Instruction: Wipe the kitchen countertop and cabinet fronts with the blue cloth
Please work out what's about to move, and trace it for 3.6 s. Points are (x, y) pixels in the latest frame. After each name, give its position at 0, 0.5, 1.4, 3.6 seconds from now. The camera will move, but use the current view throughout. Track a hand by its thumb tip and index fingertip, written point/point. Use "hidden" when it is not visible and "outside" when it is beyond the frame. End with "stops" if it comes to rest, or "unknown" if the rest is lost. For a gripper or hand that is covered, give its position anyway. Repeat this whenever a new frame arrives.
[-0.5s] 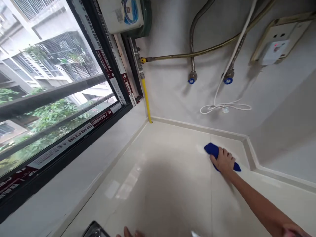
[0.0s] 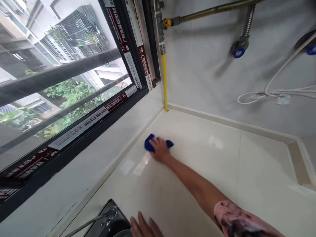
blue cloth: (156, 144) (205, 230) (148, 148) outside
right hand: (152, 153)/(151, 141) outside/(199, 231) (141, 158)/(141, 146) outside

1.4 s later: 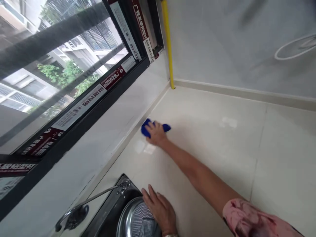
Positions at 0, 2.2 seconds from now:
blue cloth: (153, 128) outside
right hand: (147, 138)/(146, 127) outside

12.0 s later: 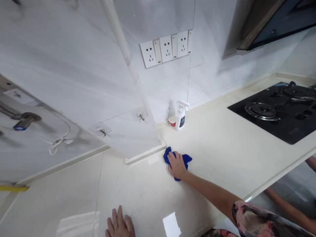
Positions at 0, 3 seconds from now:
right hand: (168, 167)/(167, 156) (178, 163)/(175, 156)

